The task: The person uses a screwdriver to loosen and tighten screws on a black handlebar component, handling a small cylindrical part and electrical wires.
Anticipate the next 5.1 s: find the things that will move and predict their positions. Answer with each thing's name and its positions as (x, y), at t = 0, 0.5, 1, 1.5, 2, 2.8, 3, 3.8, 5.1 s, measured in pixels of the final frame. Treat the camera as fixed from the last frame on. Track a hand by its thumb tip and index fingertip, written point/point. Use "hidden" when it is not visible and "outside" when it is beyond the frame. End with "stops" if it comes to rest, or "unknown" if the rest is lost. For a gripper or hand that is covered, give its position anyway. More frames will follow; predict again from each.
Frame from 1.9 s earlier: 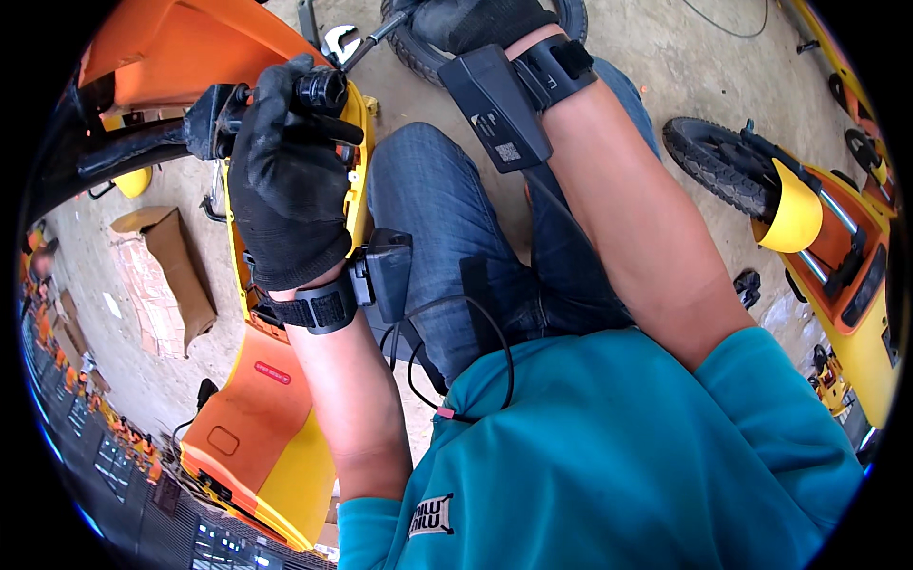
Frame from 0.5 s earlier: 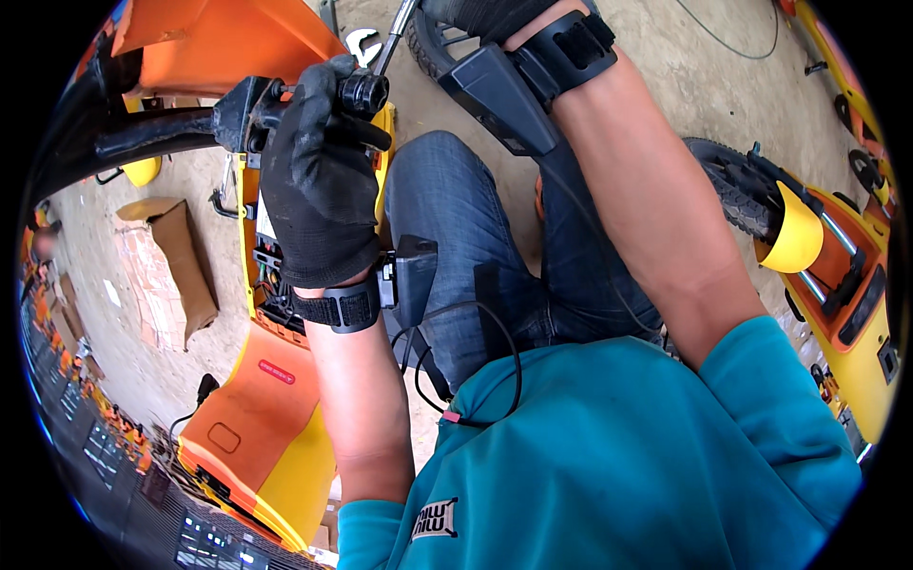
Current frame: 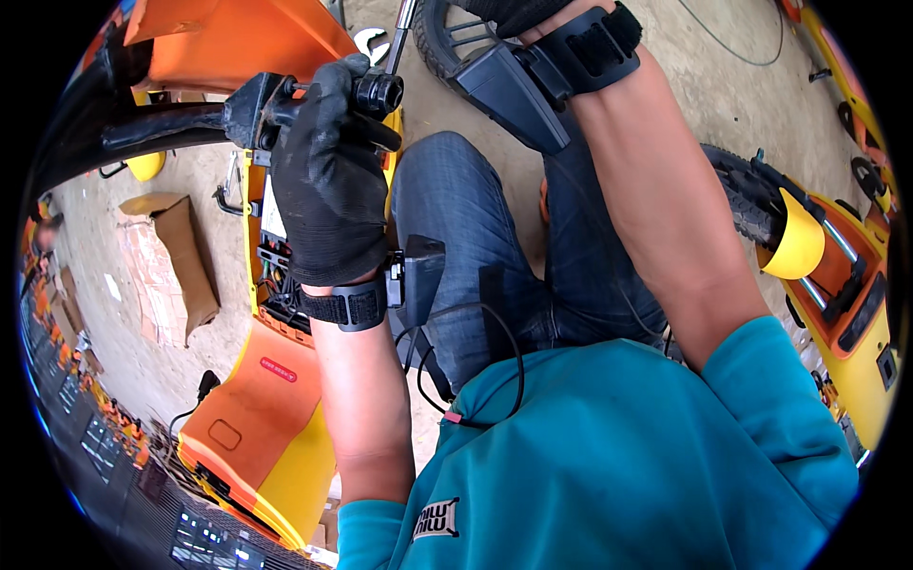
socket wrench with chrome extension: (407, 13) (374, 81) (344, 171) outside (448, 46) (427, 40) (429, 30) hidden (440, 50)
dark L-shaped hex key: (394, 54) (381, 83) (367, 120) (447, 42) (407, 70) (403, 73) (405, 68) hidden (402, 74)
left hand: (319, 101)/(355, 60) (370, 129)/(354, 101) (359, 109)/(355, 76) (332, 94)/(363, 73) (331, 102)/(349, 68) (354, 111)/(362, 73) (356, 110)/(361, 72) (358, 77)/(358, 81) (315, 92)/(365, 80)
right hand: outside (142, 154)/(143, 122) (282, 338)/(270, 316) outside outside outside outside (248, 352)/(236, 320) outside

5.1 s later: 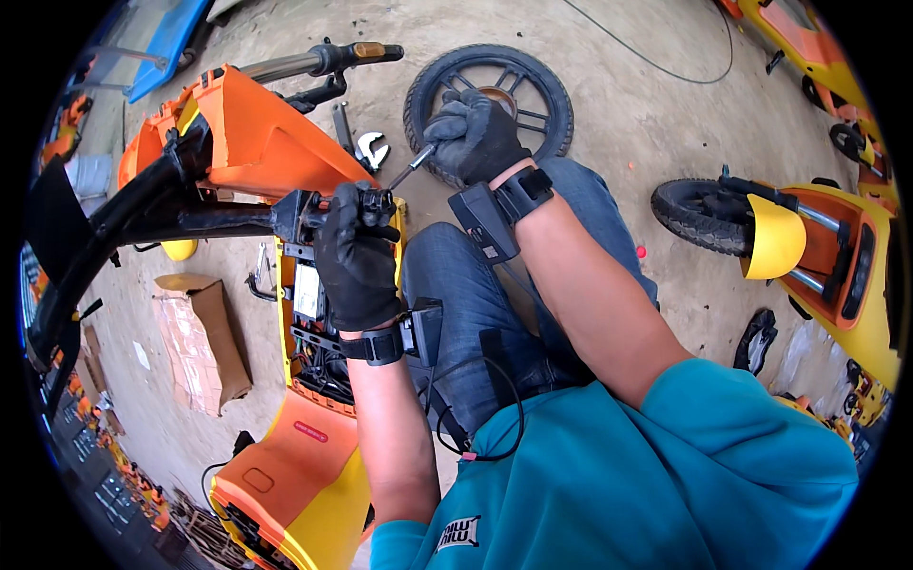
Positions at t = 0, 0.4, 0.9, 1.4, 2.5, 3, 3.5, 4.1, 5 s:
socket wrench with chrome extension: (424, 155) (418, 161) (413, 166) (390, 137) (425, 158) (415, 161) hidden hidden (429, 166)
left hand: (335, 200)/(369, 190) (336, 205)/(359, 193) (346, 201)/(374, 191) (359, 202)/(376, 191) (346, 202)/(367, 190) (343, 200)/(368, 188) (370, 213)/(375, 197) (367, 199)/(372, 198) (341, 202)/(366, 197)
right hand: (456, 88)/(463, 99) (447, 96)/(455, 99) (428, 105)/(422, 108) (380, 33)/(361, 44) (459, 91)/(462, 94) (432, 95)/(428, 95) (256, 184)/(234, 170) (297, 287)/(255, 274) (463, 108)/(465, 109)

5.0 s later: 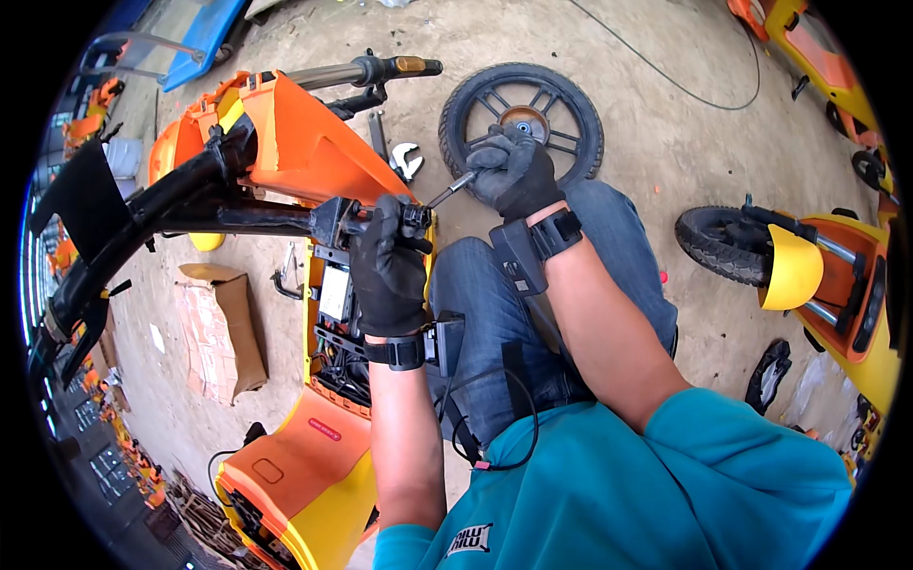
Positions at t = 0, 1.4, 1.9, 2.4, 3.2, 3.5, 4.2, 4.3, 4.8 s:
socket wrench with chrome extension: (464, 181) hidden (470, 166) (462, 173) (411, 166) (429, 180) (465, 206) stops
dark L-shaped hex key: (438, 198) hidden (442, 188) (437, 193) (420, 193) (422, 197) (427, 205) (428, 205) (448, 208)
left hand: (380, 211)/(404, 207) (400, 217)/(409, 198) (380, 204)/(405, 208) (382, 210)/(407, 208) (413, 224)/(417, 203) (384, 207)/(401, 209) (416, 223)/(416, 198) (414, 222)/(416, 198) (407, 218)/(414, 197)
right hand: (500, 127)/(502, 129) (354, 312)/(340, 286) (512, 104)/(508, 103) (497, 115)/(502, 116) (333, 133)/(323, 138) (342, 363)/(323, 341) (431, 218)/(442, 201) (430, 216)/(441, 199) (432, 209)/(439, 204)

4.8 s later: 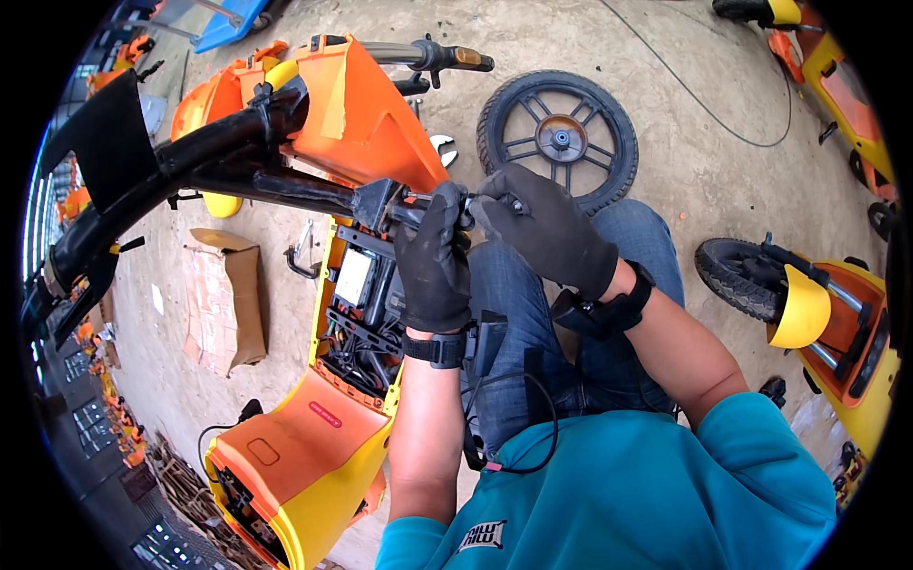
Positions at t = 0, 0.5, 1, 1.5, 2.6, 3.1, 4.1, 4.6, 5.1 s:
socket wrench with chrome extension: (515, 205) (516, 207) (551, 184) (511, 156) (466, 258) (534, 146) (537, 143) (539, 142) (515, 148)
dark L-shaped hex key: (498, 207) (517, 213) (536, 218) (490, 182) (474, 228) (466, 236) (476, 186) (482, 158) (467, 175)
left hand: (452, 212)/(460, 191) (460, 216)/(454, 182) (454, 213)/(454, 183) (454, 212)/(447, 187) (453, 202)/(446, 191) (455, 206)/(458, 190) (473, 218)/(468, 200) (457, 212)/(460, 189) (442, 196)/(450, 179)
right hand: (482, 206)/(488, 201) (481, 207)/(492, 209) (555, 118)/(545, 106) (542, 83)/(526, 86) (436, 371)/(416, 360) (582, 79)/(562, 70) (468, 267)/(447, 251) (507, 142)/(503, 146) (488, 159)/(481, 160)

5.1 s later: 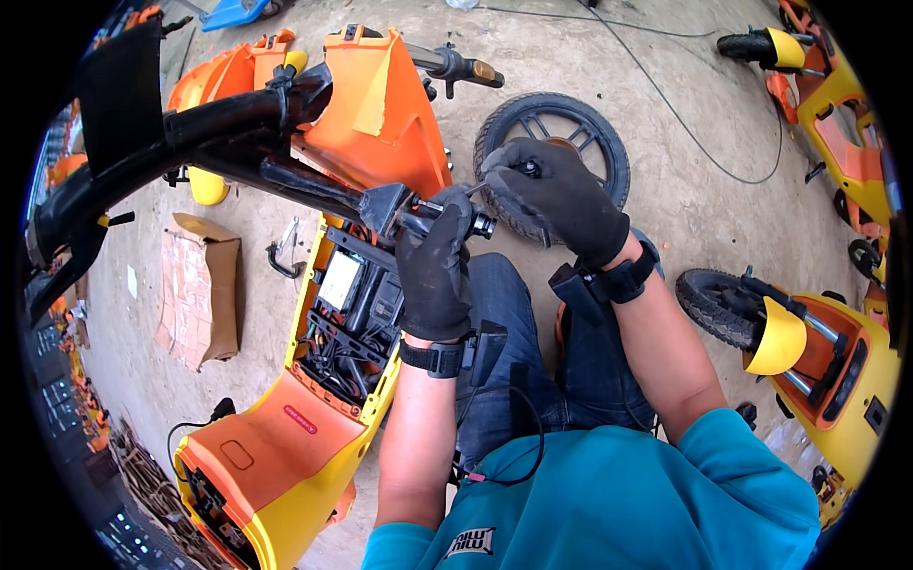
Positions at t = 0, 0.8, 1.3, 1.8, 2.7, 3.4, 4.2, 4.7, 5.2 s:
socket wrench with chrome extension: (526, 168) (537, 147) (525, 161) (521, 161) (535, 158) (511, 179) (501, 187) (504, 174) (512, 161)
dark L-shaped hex key: (475, 190) (482, 185) (481, 186) (479, 188) (500, 179) (482, 196) (477, 201) (486, 201) (497, 200)
left hand: (448, 208)/(457, 191) (450, 209)/(453, 195) (448, 209)/(455, 194) (454, 213)/(458, 199) (456, 219)/(462, 193) (453, 227)/(452, 190) (448, 216)/(456, 191) (443, 210)/(451, 192) (450, 210)/(466, 206)
right hand: (500, 176)/(491, 176) (570, 142)/(559, 115) (559, 136)/(543, 130) (553, 134)/(546, 117) (560, 129)/(549, 131) (528, 178)/(517, 169) (509, 194)/(508, 183) (515, 152)/(504, 145) (521, 113)/(514, 109)

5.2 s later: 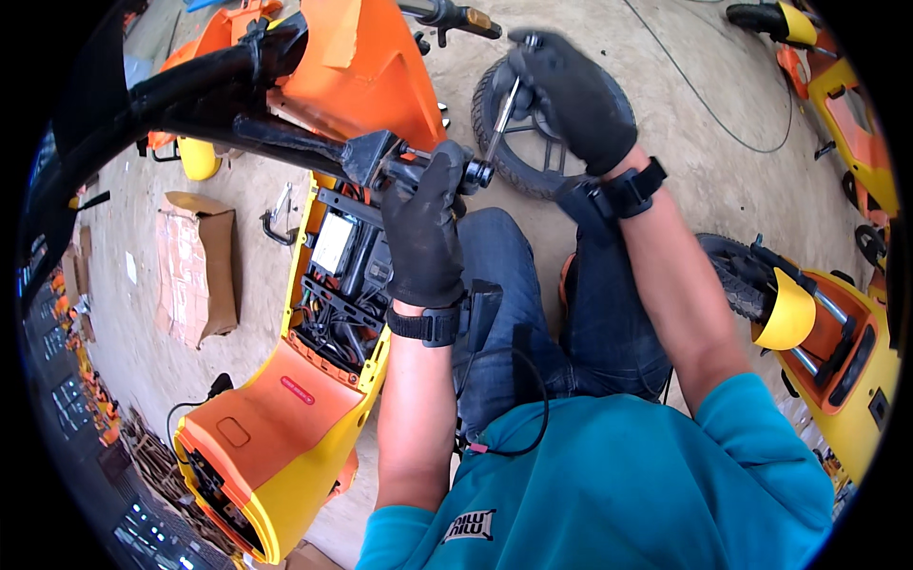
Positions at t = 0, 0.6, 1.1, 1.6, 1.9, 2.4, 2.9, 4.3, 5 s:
socket wrench with chrome extension: (508, 107) (528, 119) (541, 127) (509, 148) (503, 153) (488, 167) (500, 138) (525, 119) (495, 172)
dark L-shaped hex key: (492, 148) (500, 146) (505, 144) (483, 159) (480, 162) (476, 169) (486, 156) (498, 149) (484, 177)
left hand: (441, 160)/(459, 156) (446, 184)/(449, 162) (439, 161)/(460, 156) (438, 167)/(456, 153) (436, 168)/(451, 153) (441, 165)/(454, 153) (439, 161)/(457, 152) (450, 166)/(457, 149) (450, 165)/(443, 141)
right hand: (516, 55)/(508, 53) (412, 302)/(344, 284) (566, 104)/(550, 109) (535, 121)/(521, 126) (521, 133)/(507, 144) (495, 173)/(488, 165) (506, 109)/(496, 117) (535, 100)/(527, 90) (495, 169)/(486, 162)

